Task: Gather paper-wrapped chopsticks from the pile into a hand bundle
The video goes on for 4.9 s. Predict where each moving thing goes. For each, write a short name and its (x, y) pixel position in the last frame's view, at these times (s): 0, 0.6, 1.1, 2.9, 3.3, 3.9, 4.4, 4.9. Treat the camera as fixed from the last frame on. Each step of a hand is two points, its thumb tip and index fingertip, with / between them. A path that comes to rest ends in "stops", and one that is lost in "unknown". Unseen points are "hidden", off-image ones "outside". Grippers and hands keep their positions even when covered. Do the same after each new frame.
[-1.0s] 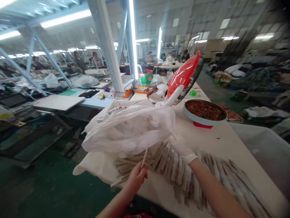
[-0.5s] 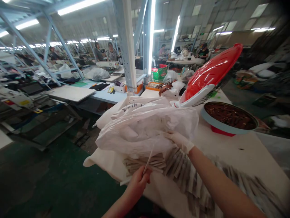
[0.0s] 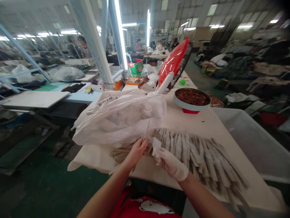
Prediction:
paper-wrapped chopsticks: (143, 140) (172, 173) (186, 163) hidden hidden hidden hidden hidden
small white wrapper: (156, 146) (191, 146) (199, 155) hidden hidden hidden hidden hidden
small white wrappers: hidden hidden hidden hidden (134, 141) (165, 150) (176, 163) (179, 143)
left hand: (148, 142)/(148, 145) (177, 172)/(178, 181) (184, 171)/(180, 175) (111, 147)/(115, 146) (129, 136)/(134, 140) (167, 150)/(168, 157) (143, 161)/(143, 160) (137, 152)/(138, 153)
right hand: (155, 149)/(155, 153) (187, 149)/(186, 153) (195, 164)/(187, 165) (121, 121)/(124, 123) (133, 141)/(135, 143) (161, 171)/(158, 177) (173, 160)/(175, 168) (176, 144)/(172, 147)

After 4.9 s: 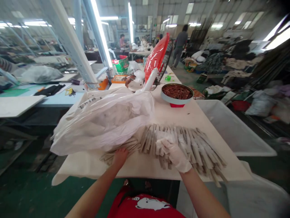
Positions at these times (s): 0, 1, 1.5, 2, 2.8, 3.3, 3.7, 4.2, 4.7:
small white wrappers: (164, 138) (189, 151) (198, 151) (203, 160) (171, 149) (179, 144) (200, 149) (196, 149) (199, 152)
paper-wrapped chopsticks: hidden (172, 164) (182, 157) (174, 149) hidden hidden hidden hidden hidden
a few paper-wrapped chopsticks: hidden hidden hidden hidden hidden (154, 161) (172, 163) (173, 168) (175, 165)
left hand: (126, 153)/(128, 154) (172, 171)/(169, 175) (177, 166)/(173, 173) (173, 154)/(175, 160) (125, 161)/(127, 161) (159, 160)/(159, 161) (176, 165)/(174, 165) (180, 172)/(177, 171) (180, 168)/(177, 166)
right hand: (161, 140)/(159, 143) (180, 154)/(175, 155) (192, 153)/(180, 151) (203, 153)/(193, 149) (169, 144)/(170, 150) (180, 140)/(176, 142) (193, 150)/(190, 154) (193, 148)/(189, 150) (191, 155)/(187, 159)

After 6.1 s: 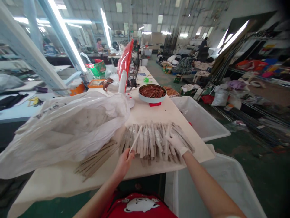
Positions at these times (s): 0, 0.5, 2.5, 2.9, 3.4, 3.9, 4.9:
bundle of paper-wrapped chopsticks: hidden hidden (100, 158) (107, 167) (114, 163) (116, 159) (104, 174)
small white wrapper: hidden hidden (107, 161) (114, 167) (125, 169) (122, 172) (141, 151)
left hand: (134, 151)/(134, 157) (93, 166)/(95, 162) (107, 159)/(107, 156) (114, 165)/(114, 162) (122, 170)/(122, 165) (123, 165)/(122, 163) (112, 170)/(110, 176)

